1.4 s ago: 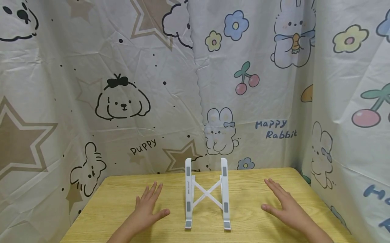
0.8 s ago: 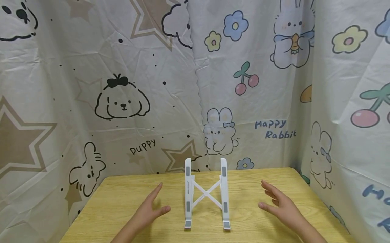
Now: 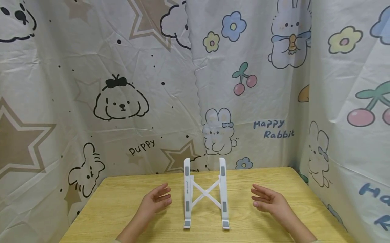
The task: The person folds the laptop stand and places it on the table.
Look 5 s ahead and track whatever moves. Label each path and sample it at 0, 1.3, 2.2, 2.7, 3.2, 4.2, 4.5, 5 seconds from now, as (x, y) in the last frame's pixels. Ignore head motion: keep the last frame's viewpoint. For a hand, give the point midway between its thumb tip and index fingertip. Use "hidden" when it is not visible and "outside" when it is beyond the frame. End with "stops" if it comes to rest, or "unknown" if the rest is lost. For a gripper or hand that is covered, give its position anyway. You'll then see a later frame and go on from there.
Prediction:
left hand: (170, 189) (182, 189) (187, 194) (188, 196) (188, 196) (193, 196) (195, 196) (201, 196)
right hand: (251, 190) (229, 190) (224, 193) (225, 193) (225, 194) (219, 194) (216, 194) (213, 194)

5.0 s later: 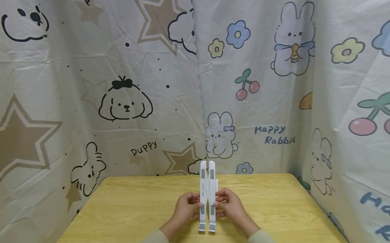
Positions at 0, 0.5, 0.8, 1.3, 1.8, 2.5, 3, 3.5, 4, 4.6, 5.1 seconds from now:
white folding laptop stand: (208, 196) (209, 196) (209, 196) (210, 196) (210, 196) (212, 197) (218, 200) (219, 201) (222, 202) (223, 204) (225, 205)
left hand: (201, 199) (204, 198) (205, 198) (205, 198) (205, 206) (204, 212) (205, 213) (207, 220) (205, 220) (207, 221) (205, 218)
right hand: (213, 197) (213, 197) (213, 197) (213, 197) (221, 179) (214, 164) (224, 170) (224, 169) (227, 172) (232, 175) (234, 179)

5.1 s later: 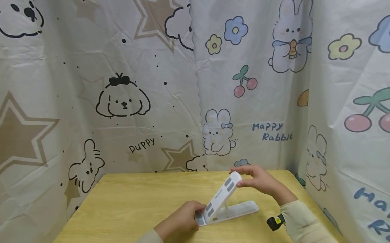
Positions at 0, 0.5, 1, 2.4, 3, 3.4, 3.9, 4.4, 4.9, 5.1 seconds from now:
white folding laptop stand: (222, 201) (223, 201) (224, 202) (226, 203) (226, 203) (227, 203) (226, 204) (224, 206) (220, 208) (218, 209)
left hand: (203, 214) (200, 210) (222, 185) (232, 179) (231, 179) (231, 179) (231, 179) (227, 181) (222, 184) (219, 184)
right hand: (231, 176) (232, 176) (246, 189) (252, 215) (252, 218) (252, 213) (249, 218) (244, 225) (238, 228) (233, 229)

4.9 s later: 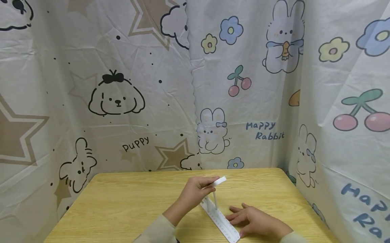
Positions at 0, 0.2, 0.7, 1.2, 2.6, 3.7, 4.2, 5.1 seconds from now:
white folding laptop stand: (215, 206) (213, 207) (207, 208) (203, 208) (202, 209) (202, 210) (202, 210) (202, 206)
left hand: (216, 182) (214, 182) (207, 183) (201, 183) (198, 184) (197, 210) (197, 208) (197, 201)
right hand: (232, 225) (227, 226) (215, 228) (208, 230) (208, 208) (202, 206) (205, 209) (203, 201)

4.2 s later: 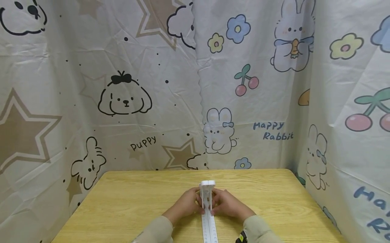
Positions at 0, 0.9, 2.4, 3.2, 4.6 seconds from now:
left hand: (203, 208) (203, 200) (203, 190) (204, 192) (204, 203)
right hand: (211, 209) (209, 201) (206, 188) (208, 191) (208, 200)

